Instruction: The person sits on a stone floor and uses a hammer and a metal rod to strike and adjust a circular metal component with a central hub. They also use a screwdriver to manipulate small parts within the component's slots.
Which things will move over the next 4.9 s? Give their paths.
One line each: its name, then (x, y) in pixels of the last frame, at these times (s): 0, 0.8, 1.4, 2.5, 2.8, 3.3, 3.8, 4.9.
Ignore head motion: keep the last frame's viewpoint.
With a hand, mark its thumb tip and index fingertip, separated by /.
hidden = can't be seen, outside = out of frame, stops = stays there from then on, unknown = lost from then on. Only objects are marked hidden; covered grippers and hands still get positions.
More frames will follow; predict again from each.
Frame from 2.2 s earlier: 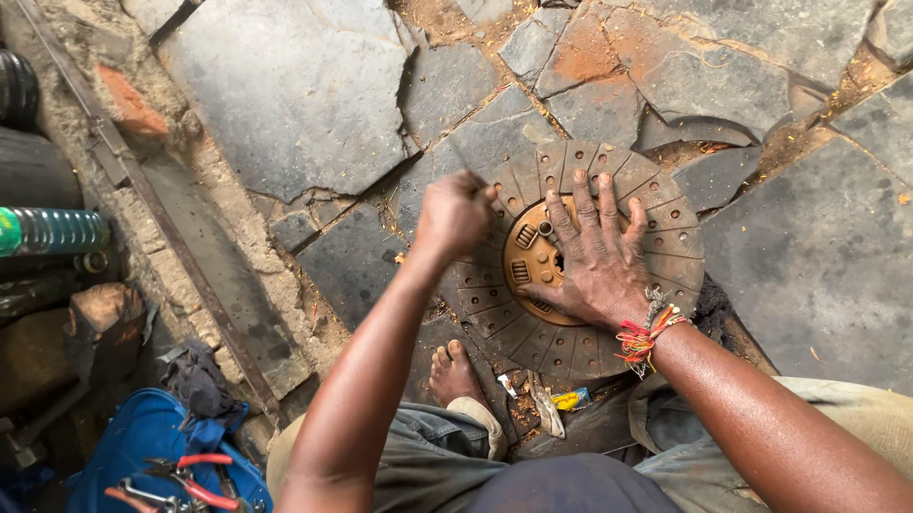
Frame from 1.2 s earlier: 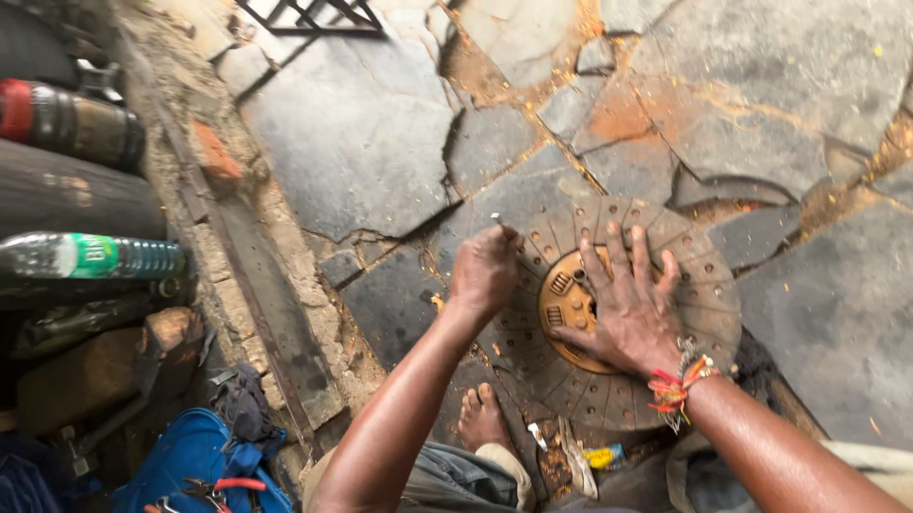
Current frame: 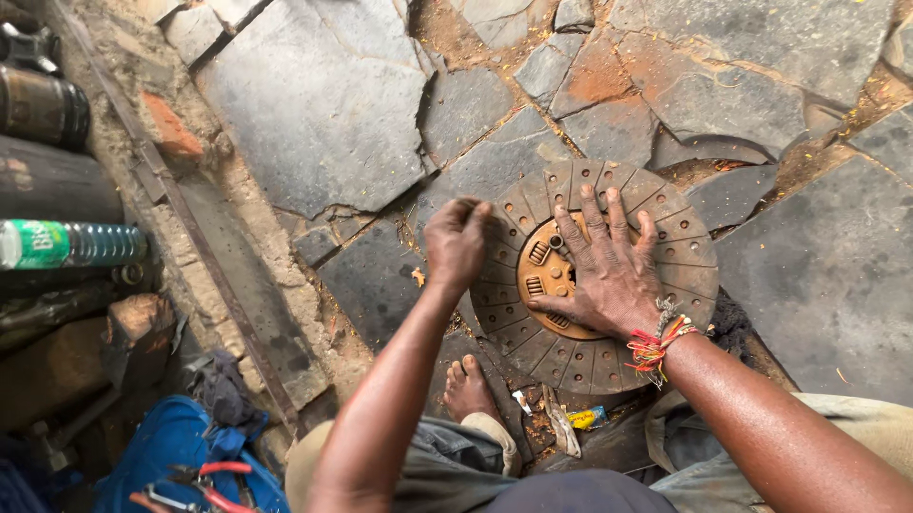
round clutch disc with orange hub: (592, 276) (593, 275) (601, 272) (608, 264) (604, 256) (602, 228) (610, 231) (616, 236)
thin metal screwdriver-like rod: hidden (473, 254) (491, 250) (551, 239) (559, 203) (563, 188) (572, 175) (581, 191)
left hand: (484, 203)/(487, 207) (489, 251)/(491, 250) (493, 248)/(498, 247) (537, 240)/(535, 234) (532, 238)/(498, 208) (531, 213)/(527, 192) (539, 209)/(529, 189) (544, 211)/(538, 193)
right hand: (535, 307)/(559, 206) (535, 303)/(557, 204) (541, 304)/(563, 202) (535, 255)/(531, 221) (533, 218)/(542, 212) (540, 206)/(546, 201) (542, 198)/(553, 199) (553, 202)/(558, 200)

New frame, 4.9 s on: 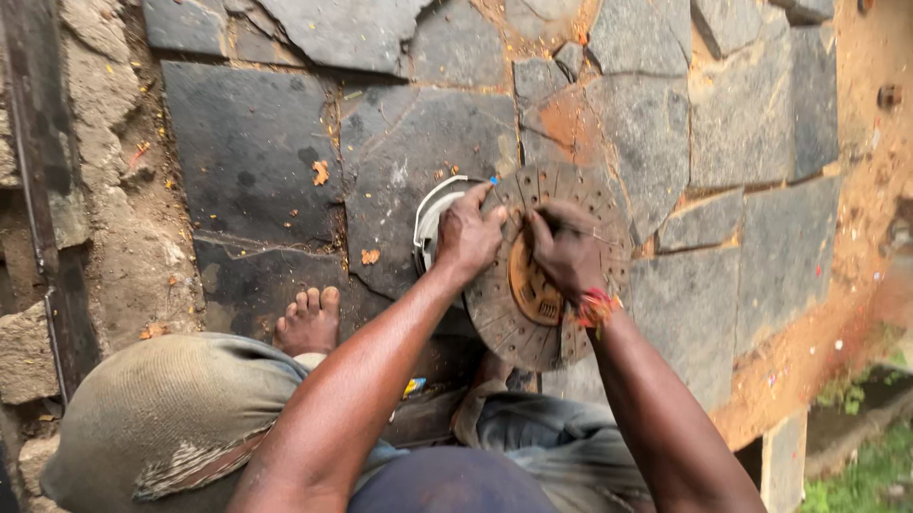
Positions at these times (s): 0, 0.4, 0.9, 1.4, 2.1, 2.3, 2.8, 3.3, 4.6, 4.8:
thin metal screwdriver-like rod: (562, 222) (567, 233) (561, 225) (576, 197) (573, 184) (559, 197) (572, 196) (559, 197) (559, 202) (564, 217)
left hand: (501, 209)/(492, 185) (500, 208)/(491, 183) (500, 203)/(486, 176) (501, 203)/(489, 177) (503, 200)/(491, 173) (503, 199)/(491, 172) (504, 205)/(497, 182) (508, 205)/(495, 172) (485, 187)/(495, 175) (481, 187)/(491, 180)
right hand: (530, 212)/(530, 212) (528, 209)/(529, 206) (525, 215)/(526, 214) (527, 201)/(524, 214) (533, 196)/(529, 201) (512, 206)/(509, 219) (524, 190)/(527, 188) (523, 191)/(520, 186) (518, 190)/(521, 195) (526, 206)/(528, 208)

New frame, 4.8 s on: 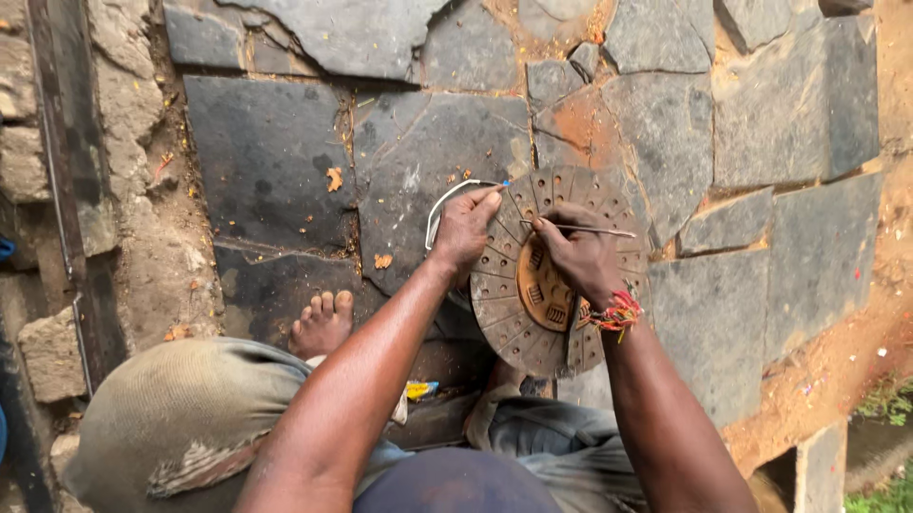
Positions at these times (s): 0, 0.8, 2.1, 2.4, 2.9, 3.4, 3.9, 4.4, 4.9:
thin metal screwdriver-like rod: (578, 228) (562, 245) (563, 269) (563, 276) (555, 251) (557, 270) (555, 247) (578, 234) (562, 256)
left hand: (497, 197)/(507, 189) (498, 219)/(505, 193) (489, 232)/(499, 194) (488, 229)/(498, 191) (501, 239)/(502, 198) (495, 232)/(499, 193) (501, 234)/(500, 197) (507, 221)/(504, 194) (504, 217)/(506, 189)
right hand: (540, 216)/(542, 218) (530, 234)/(536, 235) (520, 240)/(522, 234) (525, 246)/(530, 246) (522, 228)/(530, 229) (527, 247)/(530, 242) (522, 243)/(529, 237) (547, 221)/(538, 216) (533, 232)/(537, 227)

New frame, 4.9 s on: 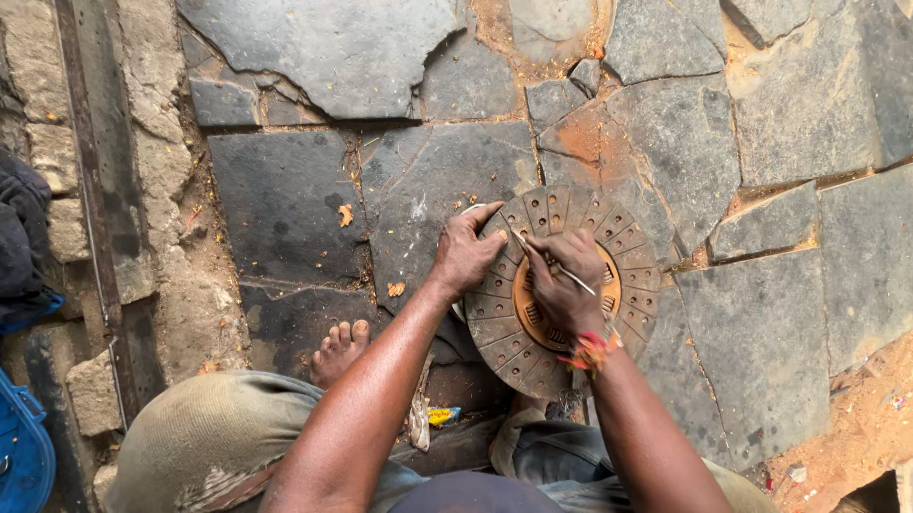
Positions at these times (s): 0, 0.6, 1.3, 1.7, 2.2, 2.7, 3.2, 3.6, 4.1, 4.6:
round clutch disc with orange hub: (562, 292) (562, 286) (562, 298) (563, 309) (556, 310) (552, 302) (557, 311) (556, 305) (556, 305) (557, 297)
thin metal screwdriver-like rod: (556, 265) (561, 268) (565, 249) (550, 235) (572, 293) (571, 248) (589, 247) (592, 263) (585, 242) (583, 195)
left hand: (500, 231)/(501, 203) (502, 231)/(499, 202) (505, 238)/(500, 209) (506, 246)/(497, 214) (502, 242)/(494, 210) (510, 249)/(498, 198) (515, 253)/(505, 199) (516, 254)/(505, 202) (516, 247)/(505, 196) (515, 255)/(503, 204)
right hand: (526, 244)/(530, 238) (534, 259)/(542, 259) (541, 229)/(546, 229) (535, 228)/(540, 228) (544, 244)/(556, 254) (549, 225)/(555, 223) (556, 231)/(559, 231) (560, 248)/(562, 244) (549, 232)/(556, 235) (547, 204)/(556, 209)

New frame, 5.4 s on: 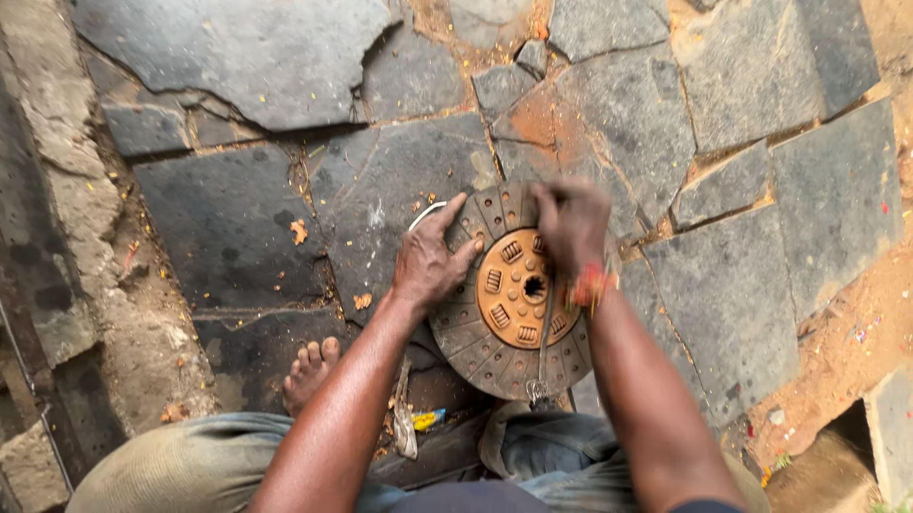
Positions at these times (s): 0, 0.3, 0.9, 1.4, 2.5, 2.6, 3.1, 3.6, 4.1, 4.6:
thin metal screwdriver-like rod: (568, 192) (569, 205) (571, 232) (612, 201) (591, 192) (578, 223) (603, 205) (604, 206) (609, 219) (635, 234)
right hand: (535, 185)/(535, 186) (531, 201)/(539, 205) (537, 207)/(546, 209) (563, 195)/(563, 196) (552, 194)/(550, 207) (541, 219)/(539, 224) (568, 203)/(565, 198) (570, 201)/(569, 205) (570, 210)/(570, 210) (599, 218)/(595, 219)

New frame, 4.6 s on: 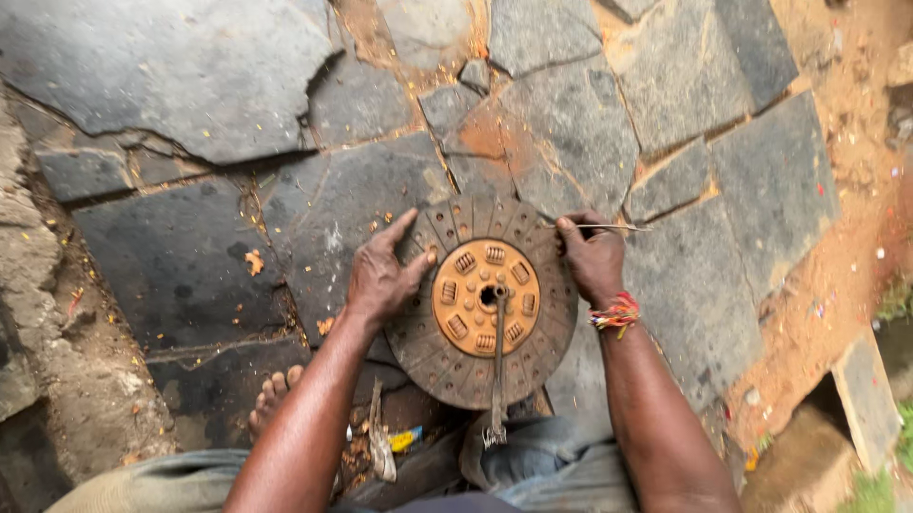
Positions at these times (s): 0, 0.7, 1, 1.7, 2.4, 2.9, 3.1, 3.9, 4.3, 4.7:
thin metal screwdriver-like rod: (593, 227) (580, 227) (602, 227) (589, 241) (587, 259) (595, 266) (569, 280) (577, 295) (591, 286) (612, 284)
right hand: (558, 215)/(555, 217) (546, 230)/(545, 232) (573, 224)/(573, 231) (562, 227)/(564, 229) (563, 242)/(564, 244) (567, 249)/(568, 255) (546, 255)/(548, 268) (550, 272)/(554, 275) (555, 269)/(554, 278) (586, 274)/(587, 276)

